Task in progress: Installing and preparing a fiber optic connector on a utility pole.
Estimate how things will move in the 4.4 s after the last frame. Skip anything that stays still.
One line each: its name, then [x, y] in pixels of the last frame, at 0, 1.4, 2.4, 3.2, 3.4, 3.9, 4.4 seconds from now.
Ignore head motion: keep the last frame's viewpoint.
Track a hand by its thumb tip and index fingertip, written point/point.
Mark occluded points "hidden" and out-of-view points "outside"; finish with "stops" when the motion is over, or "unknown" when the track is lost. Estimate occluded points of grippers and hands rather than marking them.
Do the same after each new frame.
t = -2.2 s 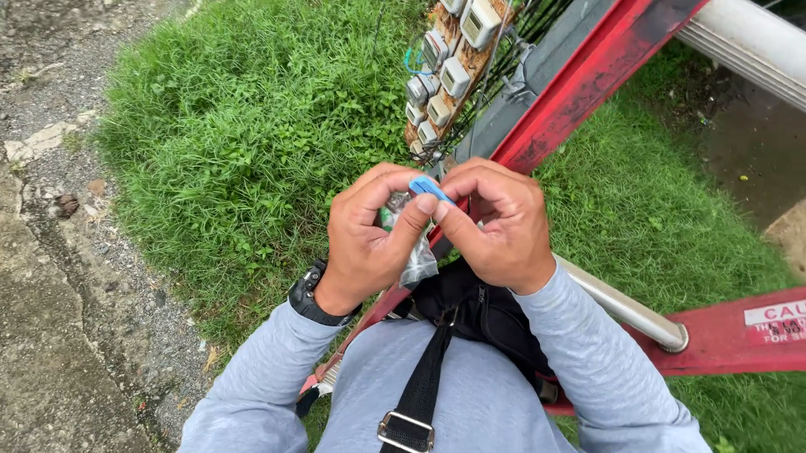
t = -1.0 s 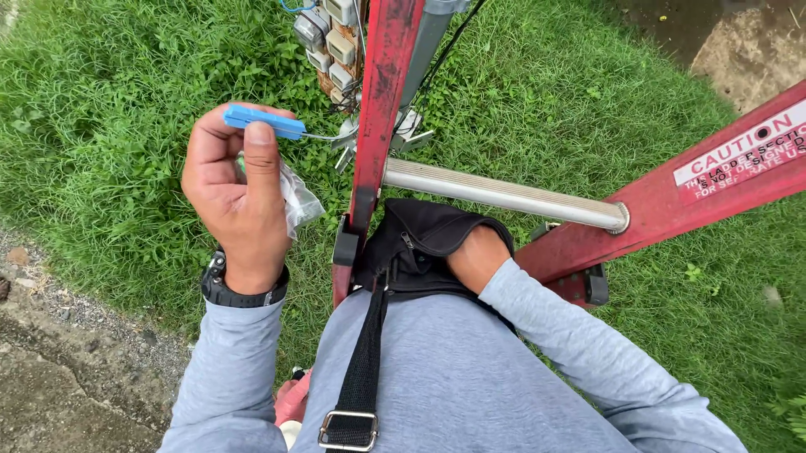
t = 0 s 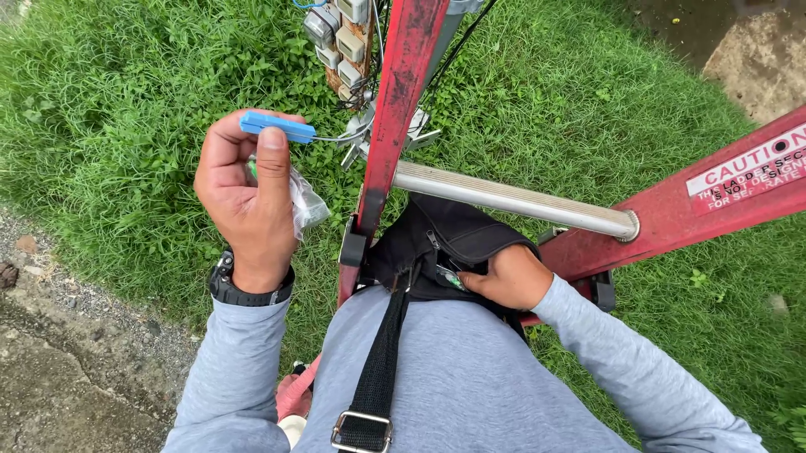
blue plastic fiber holder: [277, 127] [279, 126] [245, 129] [255, 145] [246, 146] [245, 134] [248, 116]
thin fiber cable with blue tip: [331, 140] [333, 143] [305, 140] [334, 145] [310, 159] [339, 113] [307, 65]
small clear plastic bag: [302, 201] [302, 203] [269, 196] [249, 195] [242, 191] [225, 190] [217, 206]
grey and black fiber cleaver: hidden [478, 275] [546, 248] [275, 196] [287, 202] [270, 187] [255, 179]
left hand: [274, 131]/[271, 128] [277, 132]/[272, 125] [248, 136]/[249, 128] [230, 150]/[256, 146] [222, 152]/[243, 144] [188, 155]/[227, 157] [147, 180]/[200, 191]
right hand: [461, 278]/[452, 238] [474, 286]/[480, 259] [548, 255]/[557, 214] [289, 233]/[271, 172] [264, 190]/[248, 140] [257, 140]/[269, 133] [253, 128]/[262, 117]

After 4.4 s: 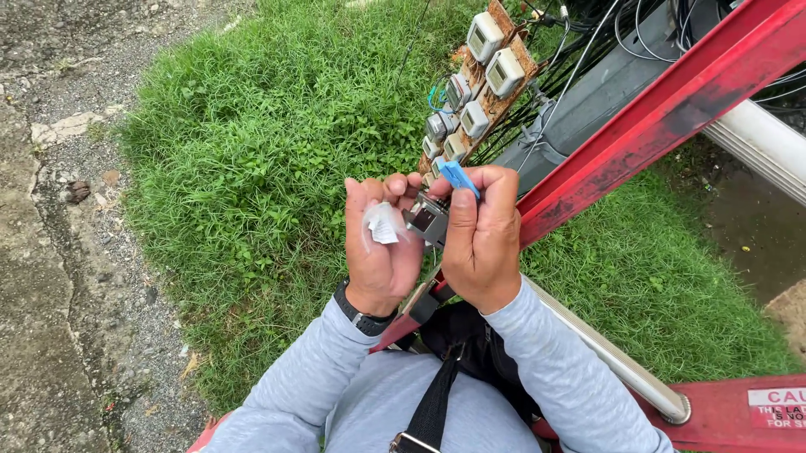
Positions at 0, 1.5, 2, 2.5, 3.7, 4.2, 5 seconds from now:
blue plastic fiber holder: [458, 179] [465, 199] [495, 193] [526, 186] [414, 254] [418, 245] [420, 244]
thin fiber cable with blue tip: [520, 166] [547, 136] hidden hidden [518, 197] [515, 192] [515, 186]
small clear plastic bag: [382, 224] [428, 300] hidden hidden hidden hidden hidden
grey and black fiber cleaver: [428, 219] [449, 263] [461, 231] [473, 201] [394, 257] [402, 249] [409, 250]
left hand: [349, 186]/[377, 208] [418, 219]/[454, 260] unknown
right hand: [461, 188]/[465, 183] [465, 219]/[473, 200] unknown

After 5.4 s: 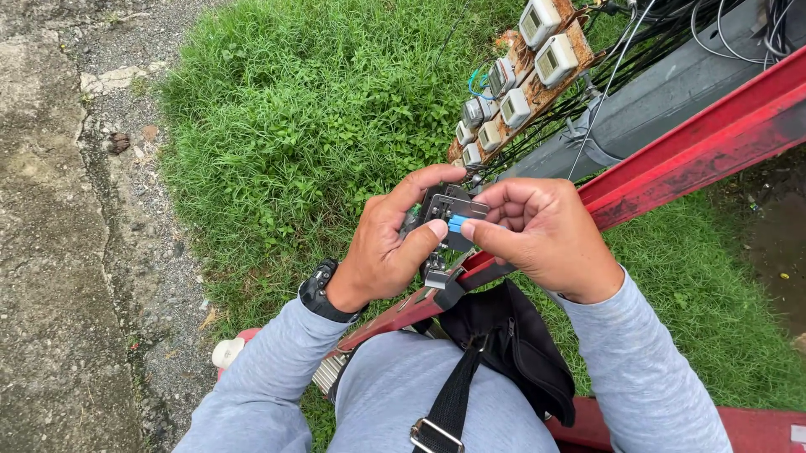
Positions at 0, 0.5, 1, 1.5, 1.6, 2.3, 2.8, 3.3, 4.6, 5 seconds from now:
blue plastic fiber holder: [461, 224] [462, 225] [465, 221] [457, 222] [451, 224] [529, 174] [531, 166] [519, 191] [473, 198] [499, 217]
thin fiber cable with blue tip: [573, 170] [574, 170] [572, 167] [574, 176] [577, 185] hidden hidden hidden [506, 219] [547, 169]
small clear plastic bag: hidden [411, 218] [370, 205] [413, 231] hidden hidden hidden hidden [442, 207] [462, 222]
grey and black fiber cleaver: [451, 226] [451, 228] [453, 228] [444, 228] [437, 223] [580, 426] hidden hidden hidden hidden
green and white fiber connector: hidden hidden [376, 185] hidden hidden hidden hidden hidden hidden [460, 219]
left hand: [439, 230]/[458, 172] [446, 217]/[456, 183] [349, 143]/[399, 139] [425, 305]/[447, 171] [409, 283]/[441, 170] [574, 451]/[559, 397] [534, 357]/[551, 341] [534, 366]/[539, 357] [482, 215]/[489, 192] [506, 226]/[506, 203]
right hand: [468, 230]/[471, 217] [467, 230]/[472, 219] [473, 227]/[474, 218] [465, 226]/[467, 212] [463, 229]/[465, 215] [545, 191]/[539, 185] [547, 188]/[543, 178] [532, 209]/[527, 195] [494, 227]/[505, 215] [568, 194]/[576, 199]

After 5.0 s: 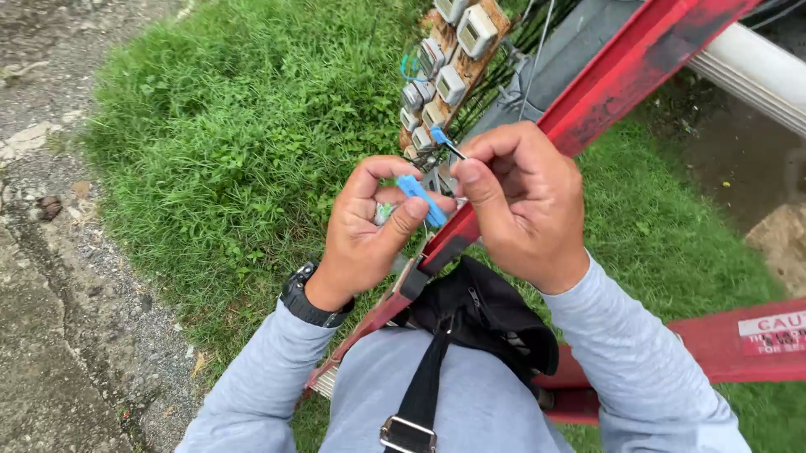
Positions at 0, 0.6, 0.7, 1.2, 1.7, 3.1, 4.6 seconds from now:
thin fiber cable with blue tip: [448, 143] [431, 159] [425, 164] [430, 165] [446, 187] [482, 158] [412, 185]
small clear plastic bag: [385, 214] hidden hidden hidden [400, 196] [397, 205] [353, 222]
small white cleaning wipe: hidden hidden hidden hidden [399, 206] [402, 204] [377, 158]
green and white fiber connector: [383, 211] hidden hidden hidden hidden hidden [331, 195]
left hand: [428, 207]/[425, 184] [513, 326]/[515, 319] [508, 319]/[503, 317] [515, 327]/[520, 316] [355, 155]/[375, 162] [392, 218]/[400, 215] [363, 169]/[373, 159]
right hand: [473, 163]/[483, 166] [460, 177]/[477, 180] [456, 177]/[473, 181] [453, 184]/[465, 183] [436, 195]/[437, 191] [416, 181]/[412, 193] [421, 190]/[413, 178]

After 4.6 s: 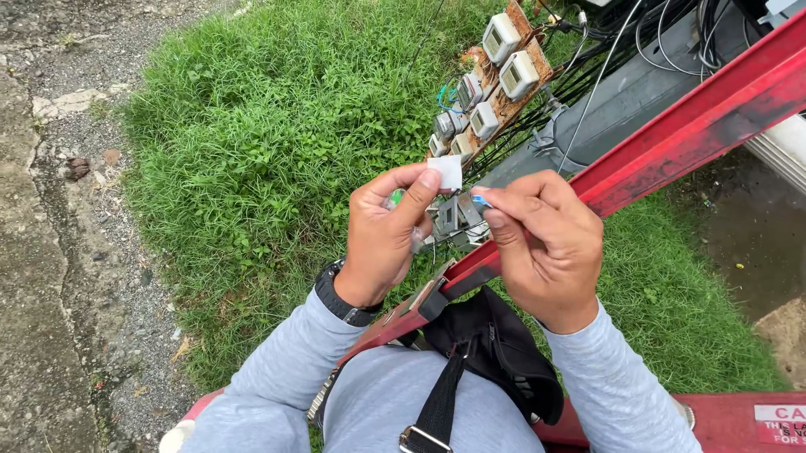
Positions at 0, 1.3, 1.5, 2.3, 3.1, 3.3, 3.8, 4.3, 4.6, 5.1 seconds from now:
thin fiber cable with blue tip: [482, 201] [473, 213] [474, 213] [483, 205] [490, 236] [488, 247] [545, 260] [514, 217] [391, 179] hidden
small clear plastic bag: [411, 226] [427, 242] [427, 242] [407, 216] [456, 203] [464, 206] [418, 218] [396, 229] [351, 253] [455, 286]
small white cleaning wipe: [445, 172] [453, 195] [451, 194] [415, 153] hidden hidden hidden hidden hidden hidden
green and white fiber connector: [395, 199] hidden hidden hidden [439, 199] [454, 205] [465, 211] [436, 207] [350, 200] [504, 274]
left hand: [431, 180]/[440, 173] [453, 203]/[458, 192] [449, 199]/[453, 195] [407, 155]/[423, 154] [416, 160]/[436, 175] [426, 168]/[449, 169] [393, 147]/[402, 165] [429, 213]/[435, 199] [344, 212]/[341, 202] [487, 282]/[496, 277]
right hand: [490, 207]/[485, 195] [480, 215]/[487, 212] [480, 216]/[487, 213] [493, 214]/[504, 212] [460, 225]/[469, 208] [453, 225]/[460, 199] [473, 225]/[484, 205] [497, 217]/[483, 196] [410, 187]/[403, 171] [514, 282]/[513, 267]

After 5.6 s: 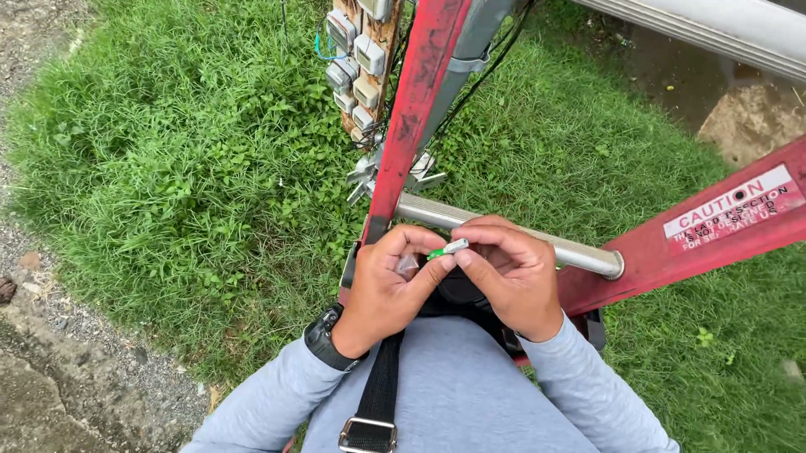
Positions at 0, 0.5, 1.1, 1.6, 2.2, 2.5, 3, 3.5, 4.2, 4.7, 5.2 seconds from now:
small clear plastic bag: [407, 264] [427, 273] [433, 302] [436, 307] [440, 313] [442, 315] [436, 310] [405, 262] [381, 245] [382, 249] [386, 254]
green and white fiber connector: [448, 248] [473, 261] [467, 318] [465, 322] [468, 321] [469, 321] [468, 324] [478, 260] [419, 233] [418, 237] [426, 241]
left hand: [450, 260]/[439, 247] [463, 265]/[472, 260] [461, 313]/[465, 303] [461, 320]/[461, 307] [465, 323]/[457, 317] [469, 324]/[457, 320] [460, 319]/[454, 316] [450, 261]/[456, 241] [413, 245]/[426, 230] [410, 238]/[418, 227] [423, 242]/[430, 232]
right hand: [463, 255]/[457, 234] [478, 267]/[475, 250] [472, 321]/[472, 306] [471, 324]/[471, 314] [474, 323]/[470, 315] [474, 321]/[476, 314] [474, 323]/[473, 312] [481, 274]/[512, 259] [436, 254]/[446, 232] [447, 247]/[439, 237] [450, 241]/[438, 239]

